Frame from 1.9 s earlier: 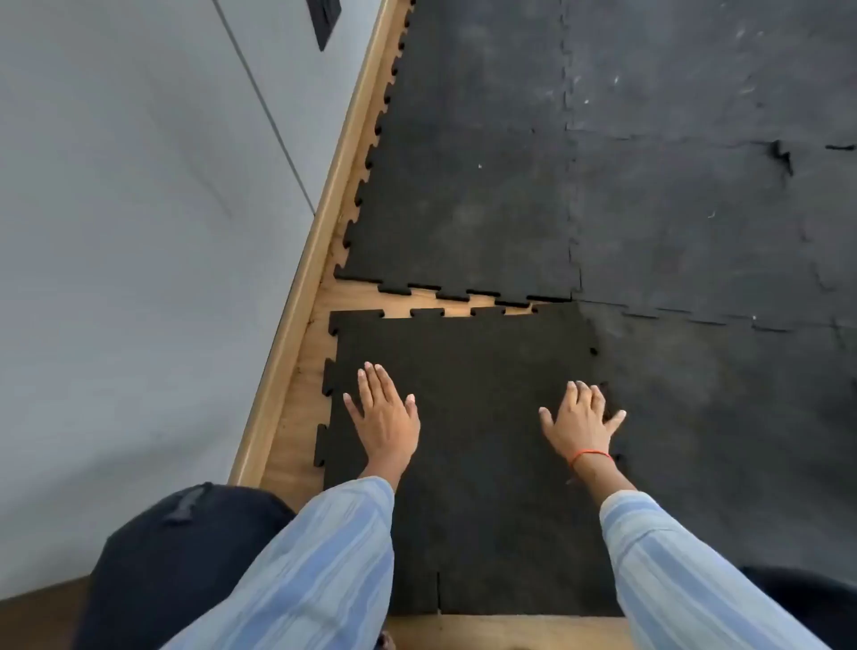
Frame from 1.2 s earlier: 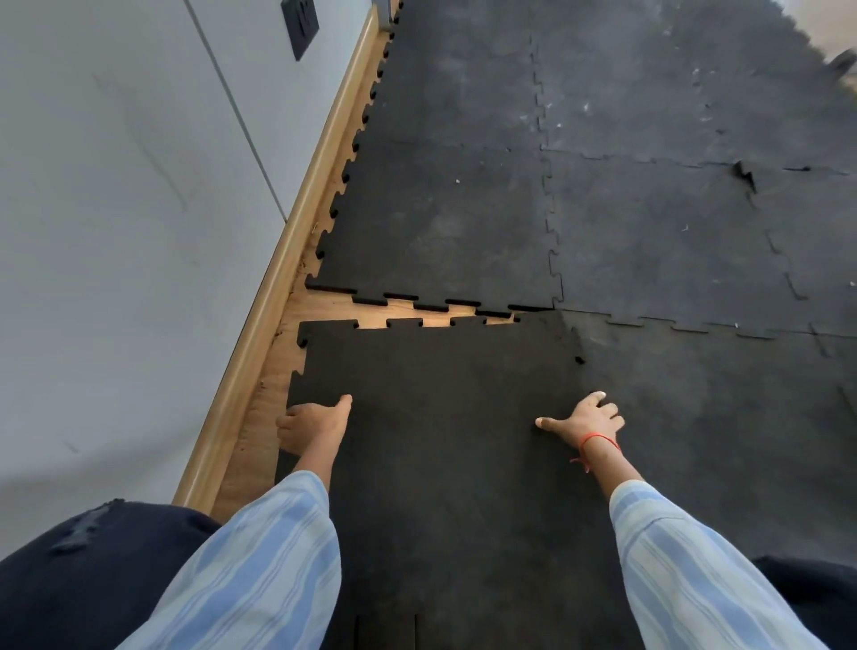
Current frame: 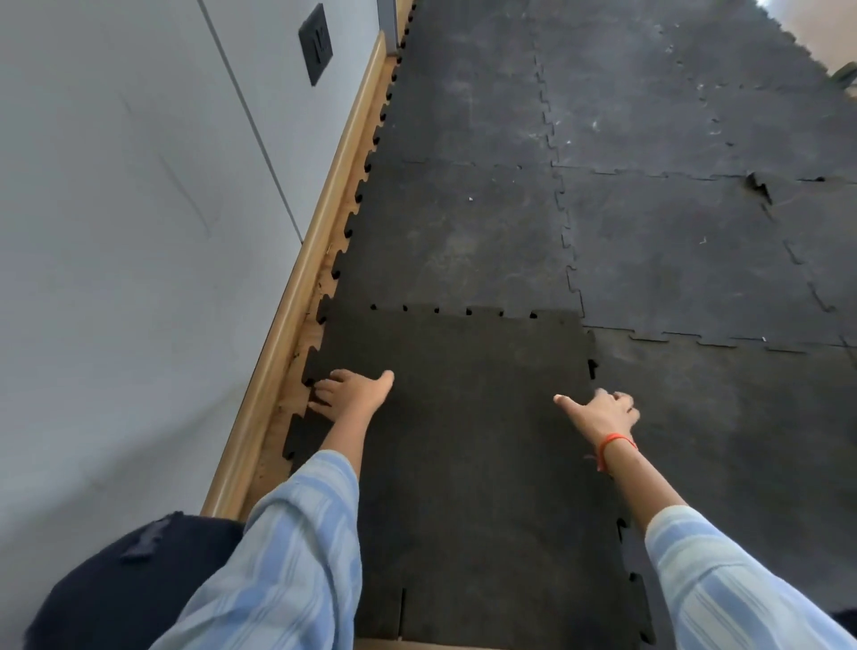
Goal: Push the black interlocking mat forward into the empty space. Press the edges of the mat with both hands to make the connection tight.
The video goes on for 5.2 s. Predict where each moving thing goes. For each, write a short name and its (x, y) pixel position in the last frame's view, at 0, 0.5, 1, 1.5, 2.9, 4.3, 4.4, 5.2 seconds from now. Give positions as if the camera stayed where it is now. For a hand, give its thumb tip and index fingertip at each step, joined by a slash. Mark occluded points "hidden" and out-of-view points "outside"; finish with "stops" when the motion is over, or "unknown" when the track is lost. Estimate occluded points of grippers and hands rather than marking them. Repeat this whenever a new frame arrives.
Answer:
black interlocking rubber mat: (458, 449) (456, 442) (435, 432) (436, 438) (446, 437) stops
left hand: (389, 376)/(332, 371) (419, 360)/(376, 321) (396, 358)/(359, 292) (388, 367)/(357, 302) (451, 377)/(423, 305) (459, 381)/(434, 314) (458, 378)/(432, 312) (443, 366)/(386, 312)
right hand: (559, 394)/(593, 398) (494, 398)/(522, 356) (426, 343)/(435, 296) (418, 356)/(424, 305) (496, 363)/(526, 314) (495, 366)/(521, 322) (490, 364)/(500, 318) (492, 362)/(485, 322)

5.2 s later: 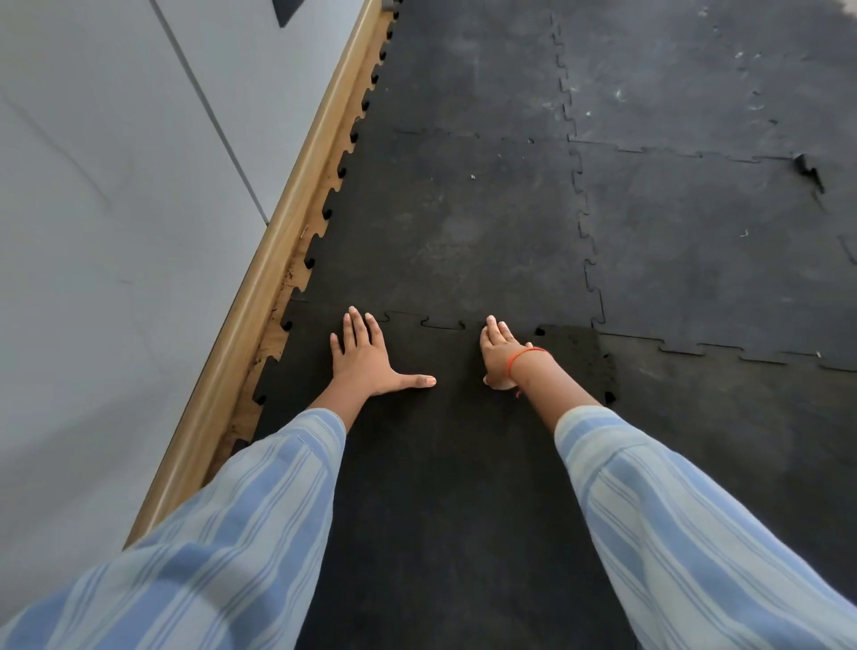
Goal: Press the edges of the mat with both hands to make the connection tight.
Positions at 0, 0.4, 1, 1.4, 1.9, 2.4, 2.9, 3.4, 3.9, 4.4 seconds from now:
black interlocking rubber mat: (435, 466) (430, 471) (432, 470) (433, 468) (432, 487) stops
left hand: (434, 381)/(367, 312) (468, 375)/(454, 332) (500, 383)/(481, 333) (503, 383)/(483, 332) (503, 406)/(486, 358) (503, 412)/(488, 363) (505, 411)/(490, 363) (500, 428)/(486, 382) (503, 466)/(486, 421) (503, 467)/(485, 427)
right hand: (493, 376)/(486, 327) (492, 382)/(497, 335) (520, 394)/(570, 340) (519, 394)/(556, 339) (545, 412)/(601, 381) (556, 423)/(605, 389) (559, 415)/(600, 381) (564, 449)/(612, 417) (619, 502)/(631, 475) (650, 581)/(667, 558)

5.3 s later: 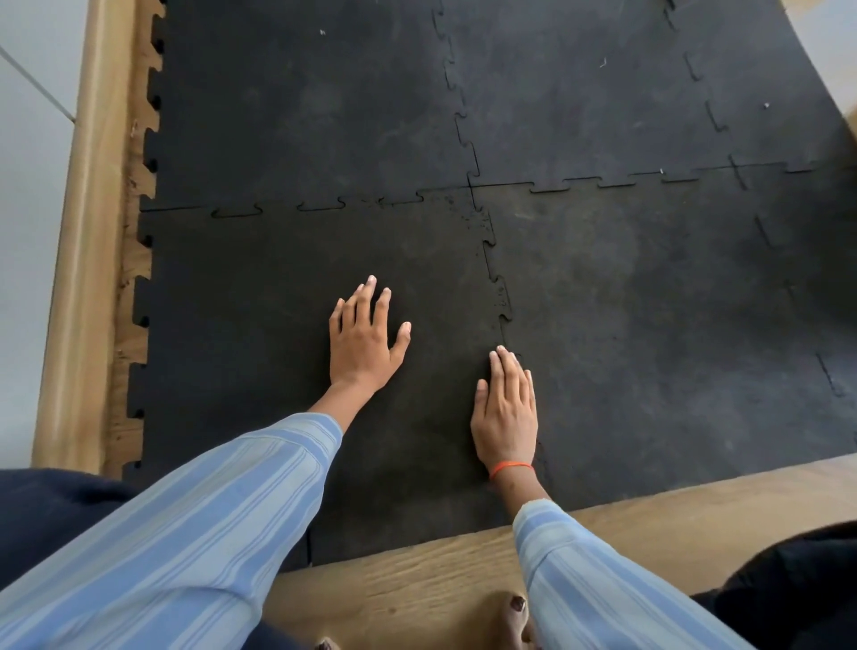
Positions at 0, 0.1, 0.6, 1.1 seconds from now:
left hand: (402, 325)/(381, 296) (401, 325)/(381, 295) (402, 326)/(382, 296) (379, 273)/(347, 227)
right hand: (484, 383)/(494, 356) (481, 382)/(497, 352) (466, 313)/(493, 282) (437, 258)/(470, 208)

